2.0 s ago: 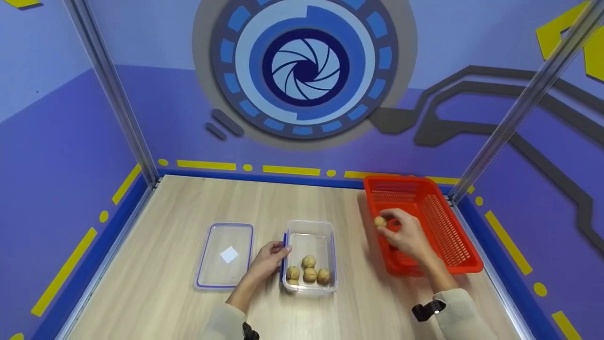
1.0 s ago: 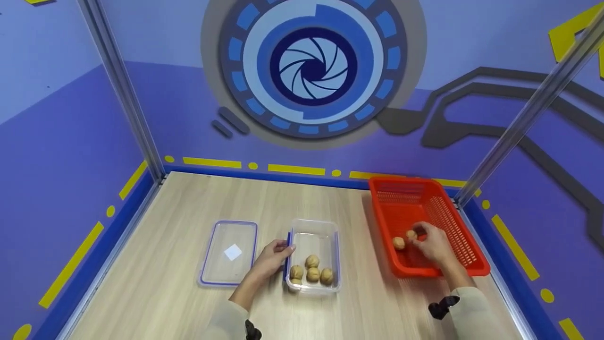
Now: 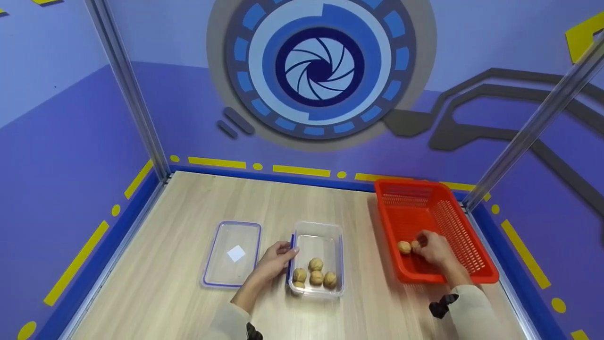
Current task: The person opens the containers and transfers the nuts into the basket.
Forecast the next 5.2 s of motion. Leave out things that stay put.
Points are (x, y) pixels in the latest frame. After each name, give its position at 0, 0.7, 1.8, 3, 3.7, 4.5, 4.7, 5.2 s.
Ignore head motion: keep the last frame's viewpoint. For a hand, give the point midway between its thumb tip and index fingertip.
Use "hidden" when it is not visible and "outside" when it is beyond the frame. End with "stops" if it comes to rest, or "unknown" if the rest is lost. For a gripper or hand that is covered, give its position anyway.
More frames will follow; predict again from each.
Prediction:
right hand: (417, 246) (414, 226) (337, 241) (317, 261) stops

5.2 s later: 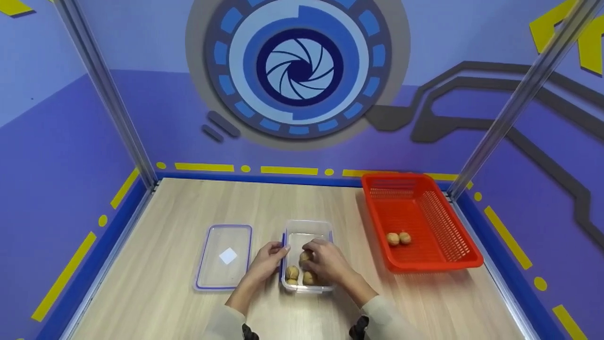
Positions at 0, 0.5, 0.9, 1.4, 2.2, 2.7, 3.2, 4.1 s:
walnut: (306, 257) (307, 255) (327, 240) (366, 223) (401, 231) (399, 237) (398, 240) (396, 249)
right hand: (307, 259) (309, 257) (328, 243) (368, 225) (403, 231) (401, 237) (399, 242) (397, 249)

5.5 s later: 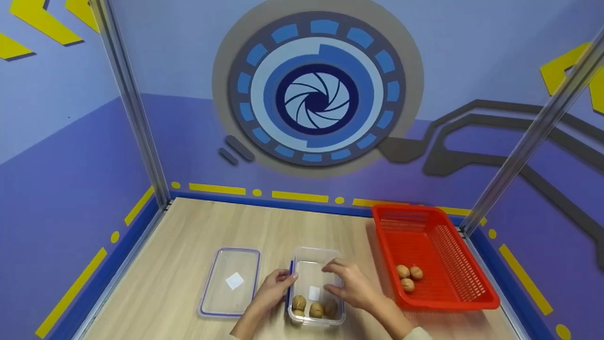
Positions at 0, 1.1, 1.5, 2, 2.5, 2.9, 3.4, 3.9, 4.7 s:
walnut: (299, 302) (299, 302) (299, 302) (299, 302) (299, 301) (300, 299) (309, 291) (353, 262) (414, 256)
right hand: (326, 282) (306, 294) (305, 297) (303, 303) (303, 302) (304, 300) (313, 293) (355, 265) (416, 259)

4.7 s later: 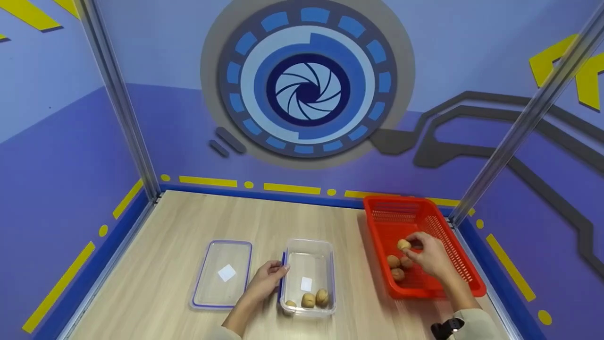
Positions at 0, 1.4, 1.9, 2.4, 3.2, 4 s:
walnut: (404, 246) (408, 270) stops
right hand: (406, 249) (409, 272) (403, 248) (350, 253) (308, 287) (307, 301)

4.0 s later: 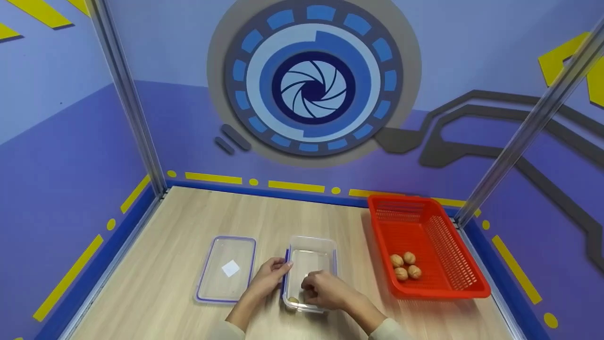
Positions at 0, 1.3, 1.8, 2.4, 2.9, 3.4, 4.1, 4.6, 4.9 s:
walnut: (310, 292) (326, 266) (364, 245) (404, 242) (413, 252) (411, 262) stops
right hand: (310, 298) (325, 268) (365, 247) (404, 243) (413, 252) (409, 260) (408, 262) (392, 244) (362, 245)

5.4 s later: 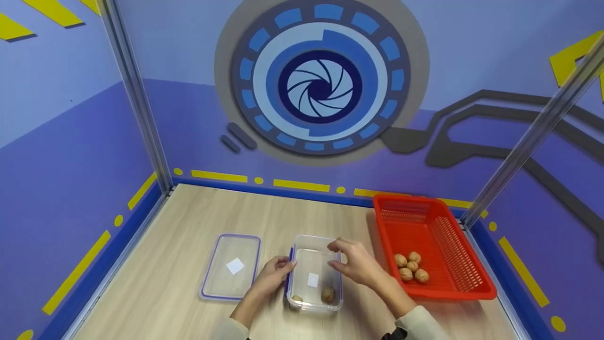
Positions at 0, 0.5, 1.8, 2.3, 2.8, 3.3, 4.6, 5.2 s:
walnut: (297, 299) (297, 299) (298, 297) (299, 294) (314, 270) (352, 239) (412, 256) (410, 261)
right hand: (331, 259) (303, 285) (299, 297) (300, 295) (315, 273) (353, 242) (414, 257) (411, 263)

